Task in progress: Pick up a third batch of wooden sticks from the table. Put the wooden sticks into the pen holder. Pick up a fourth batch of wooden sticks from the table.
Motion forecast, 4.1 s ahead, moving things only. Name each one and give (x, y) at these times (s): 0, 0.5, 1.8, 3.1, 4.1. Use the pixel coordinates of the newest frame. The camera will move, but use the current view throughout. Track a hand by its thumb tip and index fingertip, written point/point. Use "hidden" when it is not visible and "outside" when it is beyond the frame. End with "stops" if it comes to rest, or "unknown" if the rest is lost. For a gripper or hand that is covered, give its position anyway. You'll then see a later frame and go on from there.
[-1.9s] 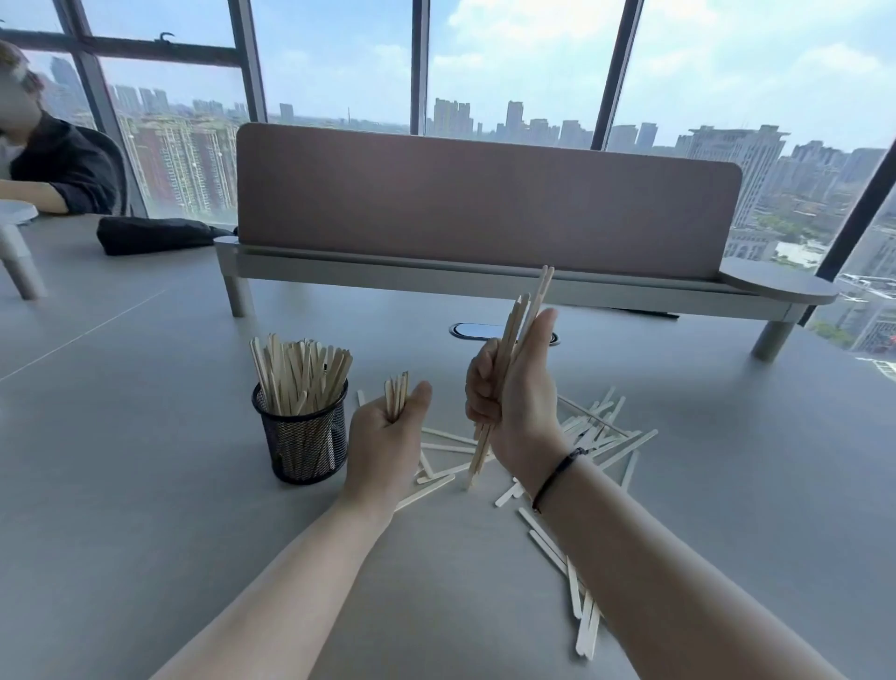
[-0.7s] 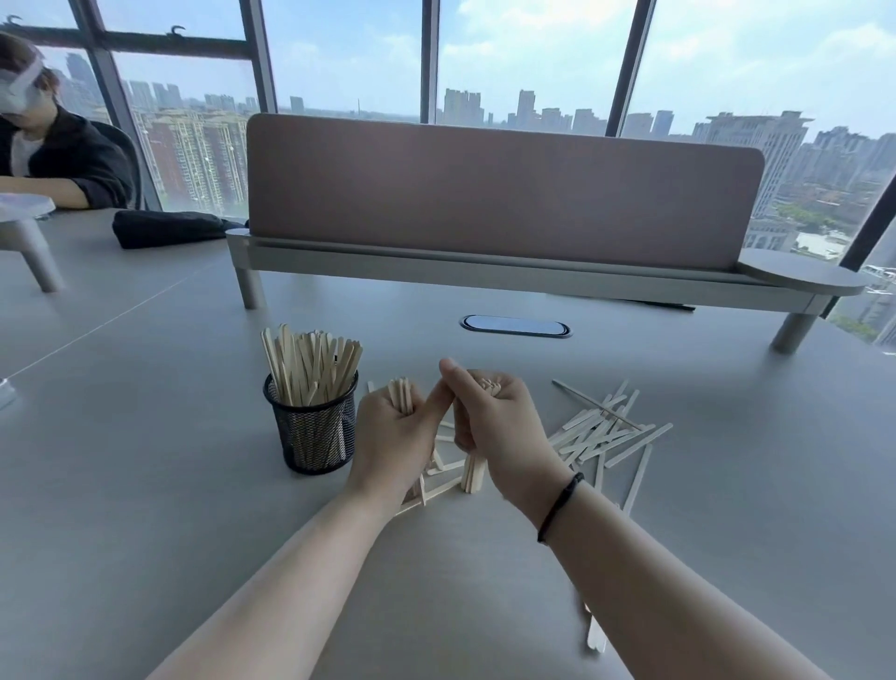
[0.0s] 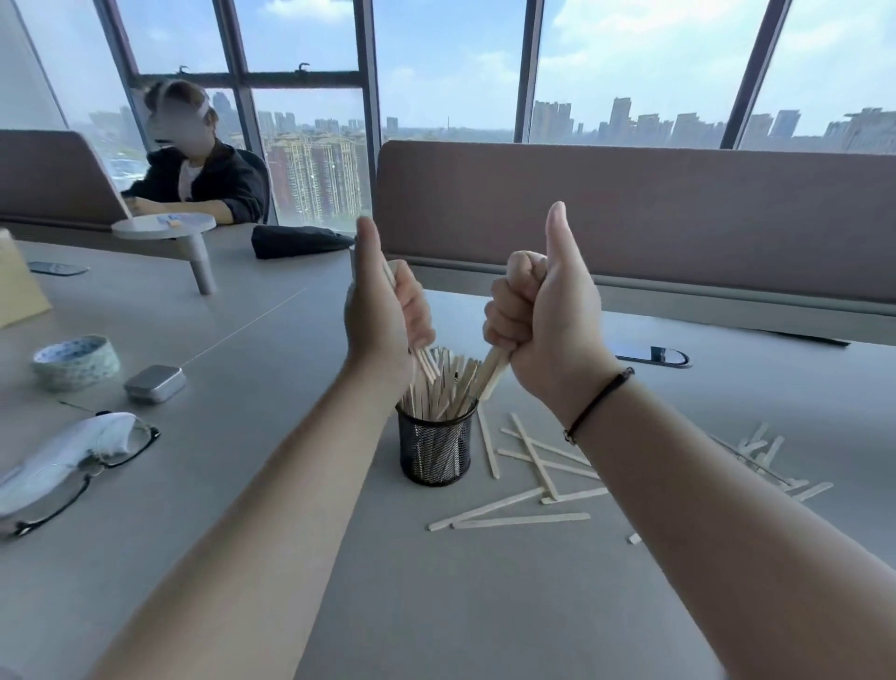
bundle of wooden sticks: (409, 322) (427, 378) hidden hidden hidden
bundle of wooden sticks: (507, 339) (456, 378) hidden hidden hidden
bundle of wooden sticks: hidden hidden (557, 515) (597, 498) (595, 496)
left hand: (369, 218)/(384, 300) (398, 306)/(425, 333) (600, 541)/(535, 441) (637, 522)/(626, 492) (656, 523)/(624, 468)
right hand: (553, 210)/(549, 292) (463, 279)/(447, 328) (563, 478)/(563, 470) (690, 470)/(699, 461) (673, 538)/(641, 482)

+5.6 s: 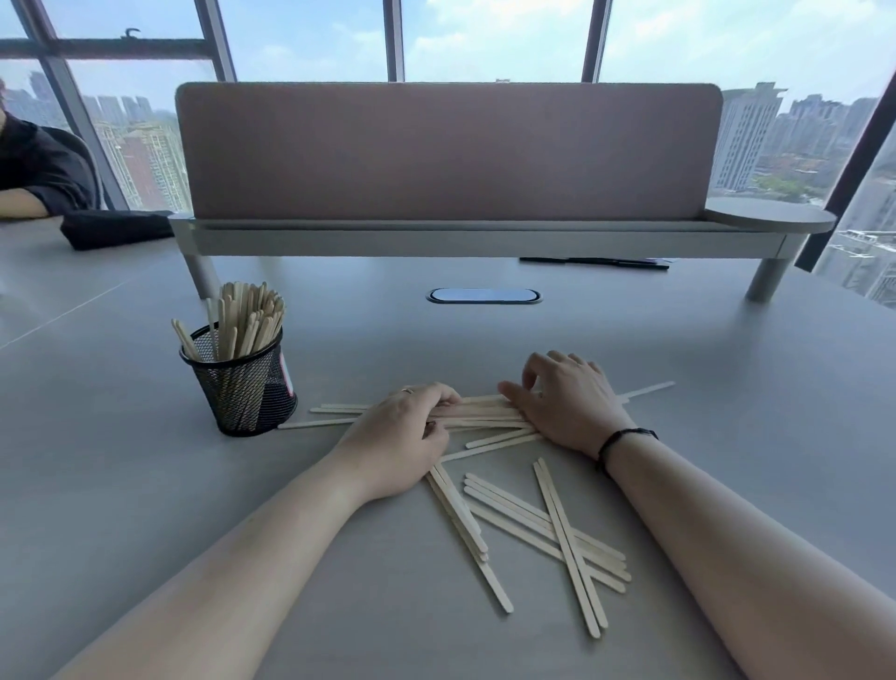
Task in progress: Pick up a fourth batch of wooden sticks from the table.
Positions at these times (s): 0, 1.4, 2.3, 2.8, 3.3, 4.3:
bundle of wooden sticks: (442, 412) (453, 424) (466, 427) (466, 427) (464, 413) (394, 359)
left hand: (442, 423)/(458, 400) (480, 443)/(465, 411) (472, 433)/(466, 421) (446, 416)/(458, 416) (486, 420)/(445, 414) (414, 359)/(368, 400)
right hand: (502, 382)/(527, 391) (479, 431)/(510, 418) (509, 384)/(530, 421) (514, 372)/(519, 416) (558, 326)/(525, 374) (469, 434)/(484, 399)

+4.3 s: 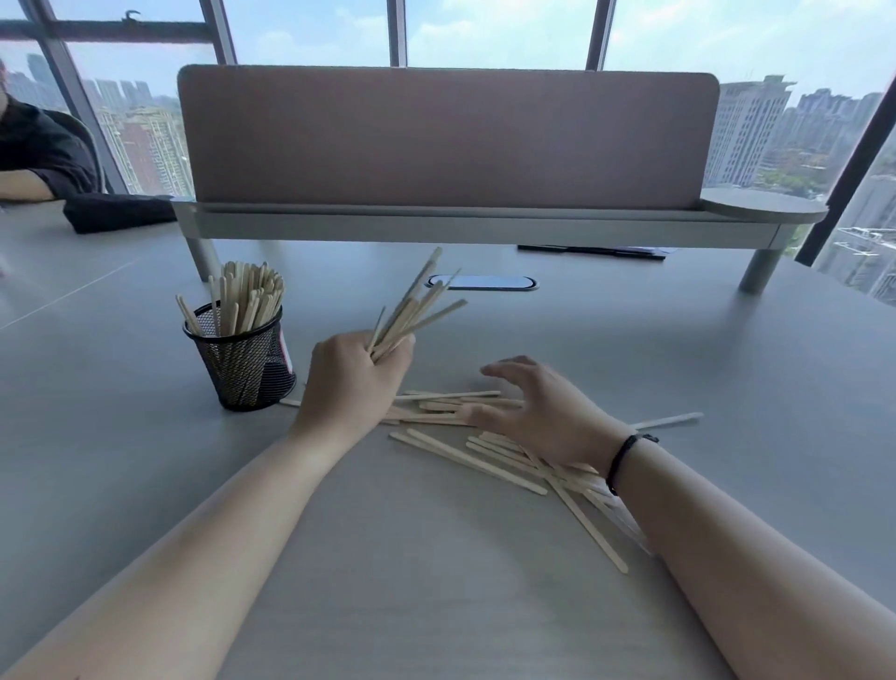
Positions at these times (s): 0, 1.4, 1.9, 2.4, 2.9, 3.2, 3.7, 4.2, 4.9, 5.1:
bundle of wooden sticks: (389, 336) (380, 346) (373, 337) (373, 347) (373, 362) (367, 359) (360, 361) (372, 371) (230, 293) (128, 251)
bundle of wooden sticks: (469, 408) (470, 428) (478, 428) (476, 421) (478, 413) (471, 390) (511, 306) (483, 364) (383, 307) (289, 244)
left hand: (409, 337)/(363, 374) (418, 325)/(418, 384) (402, 320)/(393, 371) (405, 326)/(384, 380) (407, 320)/(393, 385) (411, 325)/(381, 375) (399, 322)/(365, 366) (410, 334)/(391, 366) (240, 197)/(220, 287) (11, 105)/(94, 226)
right hand: (460, 409)/(477, 379) (453, 439)/(480, 408) (456, 439)/(471, 416) (464, 433)/(458, 409) (458, 424)/(477, 416) (463, 393)/(462, 395) (466, 252)/(510, 300) (441, 304)/(482, 345) (396, 182)/(409, 281) (289, 146)/(316, 217)

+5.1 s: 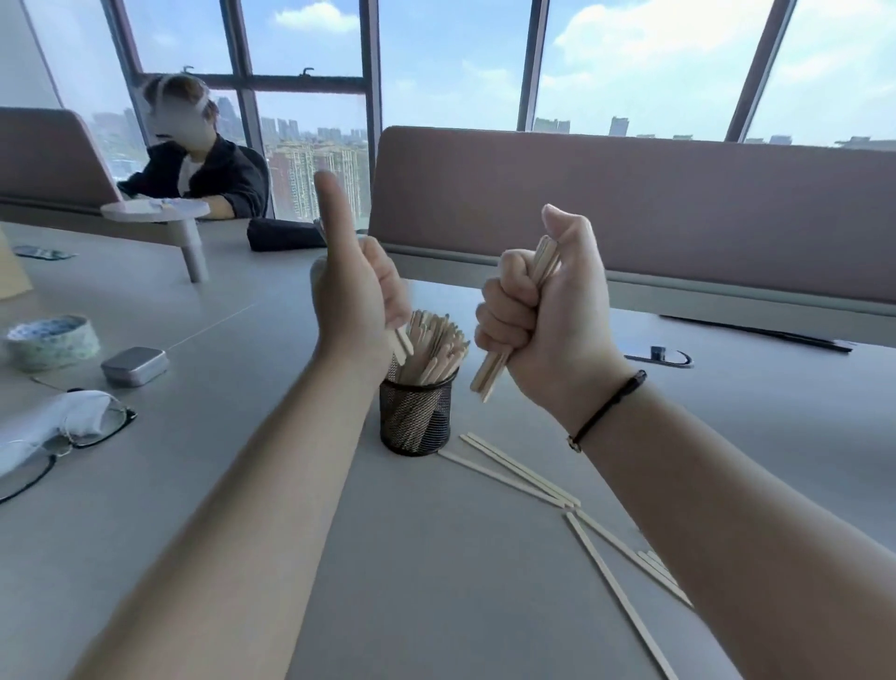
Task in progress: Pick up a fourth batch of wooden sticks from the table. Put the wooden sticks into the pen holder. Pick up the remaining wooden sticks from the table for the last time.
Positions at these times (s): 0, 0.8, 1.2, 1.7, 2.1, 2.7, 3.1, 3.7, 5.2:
bundle of wooden sticks: (378, 308) (405, 348) hidden hidden hidden hidden hidden hidden hidden
bundle of wooden sticks: (515, 317) (434, 351) hidden hidden hidden hidden hidden hidden hidden
bundle of wooden sticks: hidden hidden hidden (541, 490) (554, 481) (584, 473) (666, 555) (660, 550) (635, 518)
left hand: (330, 181)/(356, 284) (383, 282)/(410, 301) (383, 298)/(413, 308) (542, 500)/(551, 438) (561, 475)/(551, 475) (600, 466)/(599, 473) (656, 639)/(643, 485) (645, 555)/(635, 481) (599, 512)/(613, 502)
right hand: (538, 225)/(548, 294) (428, 273)/(410, 293) (393, 304)/(401, 299) (614, 466)/(614, 427) (701, 551)/(703, 523) (670, 559)/(633, 508) (698, 479)/(683, 471) (696, 488)/(672, 473) (688, 523)/(667, 497)

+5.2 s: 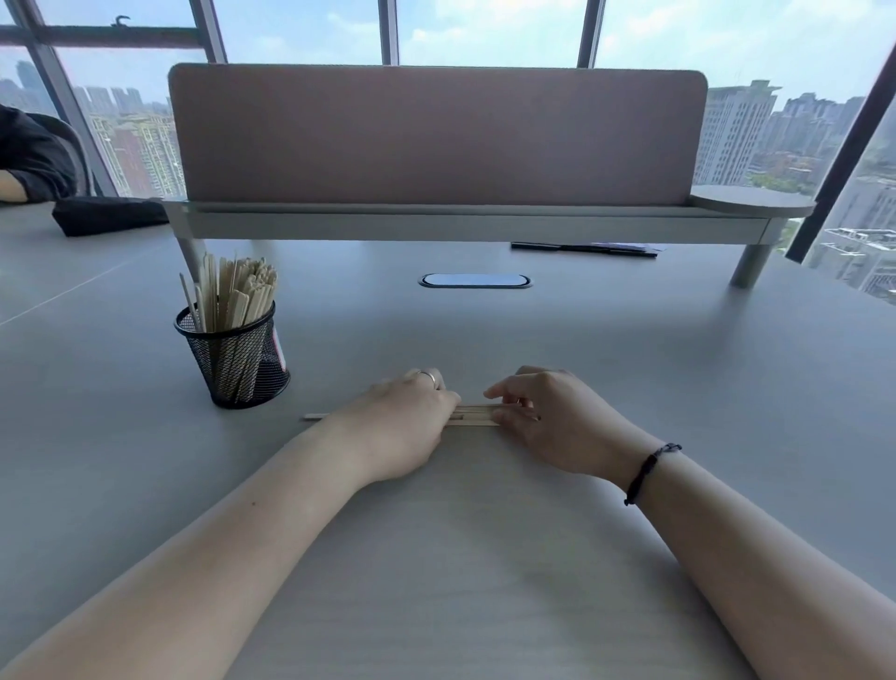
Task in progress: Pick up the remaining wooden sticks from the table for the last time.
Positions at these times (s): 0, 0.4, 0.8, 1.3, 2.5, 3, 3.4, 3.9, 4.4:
bundle of wooden sticks: (459, 415) (461, 413) (462, 412) (459, 401) (372, 310) (327, 303) (324, 338) stops
small bunch of wooden sticks: hidden hidden hidden hidden (473, 448) (493, 435) (475, 427) (409, 425) (484, 424)
left hand: (428, 417)/(446, 407) (427, 408)/(443, 403) (431, 396)/(449, 395) (427, 391)/(446, 387) (395, 308)/(351, 354) (359, 296)/(329, 342) (354, 300)/(320, 351) (354, 305)/(344, 360) (357, 316)/(338, 367)
right hand: (496, 406)/(483, 390) (491, 415)/(481, 388) (501, 410)/(484, 399) (488, 405)/(483, 394) (472, 434)/(474, 377) (495, 435)/(502, 438) (472, 430)/(475, 432) (411, 419)/(403, 415) (486, 422)/(456, 369)

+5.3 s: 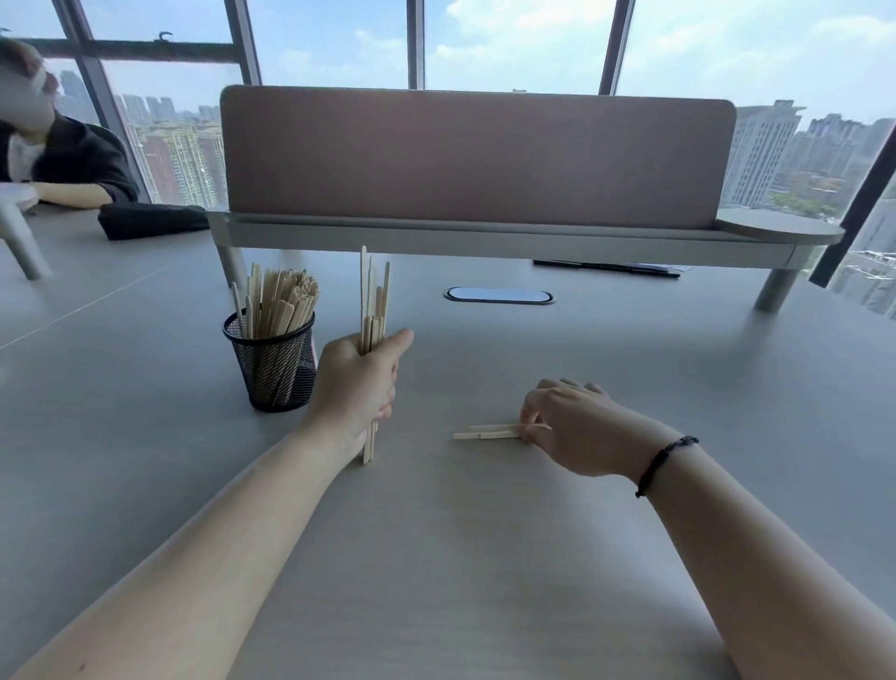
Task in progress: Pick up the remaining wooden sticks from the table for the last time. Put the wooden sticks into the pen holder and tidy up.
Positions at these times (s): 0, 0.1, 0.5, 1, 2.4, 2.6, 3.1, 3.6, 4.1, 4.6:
black mesh pen holder: (273, 363) (273, 363) (273, 363) (273, 363) (273, 363) (273, 363) (273, 363) (273, 363) (286, 362) (326, 363)
bundle of wooden sticks: (371, 356) (368, 355) (366, 367) (373, 378) (233, 276) (244, 299) hidden hidden hidden hidden
small bunch of wooden sticks: (518, 432) (516, 430) (527, 364) (554, 391) (269, 206) (274, 227) hidden hidden hidden hidden
left hand: (408, 334)/(379, 369) (405, 328)/(375, 368) (397, 309)/(380, 371) (402, 317)/(390, 369) (252, 225)/(253, 272) (261, 239)/(247, 237) (243, 264)/(264, 265) (305, 330)/(292, 294) (321, 344)/(252, 292) (348, 375)/(300, 328)
right hand: (518, 421)/(518, 425) (518, 422)/(519, 425) (510, 347)/(521, 364) (521, 325)/(568, 370) (262, 133)/(263, 190) (261, 155)/(253, 198) (245, 269)/(253, 269) (238, 275)/(234, 272) (216, 264)/(239, 227) (384, 314)/(356, 325)

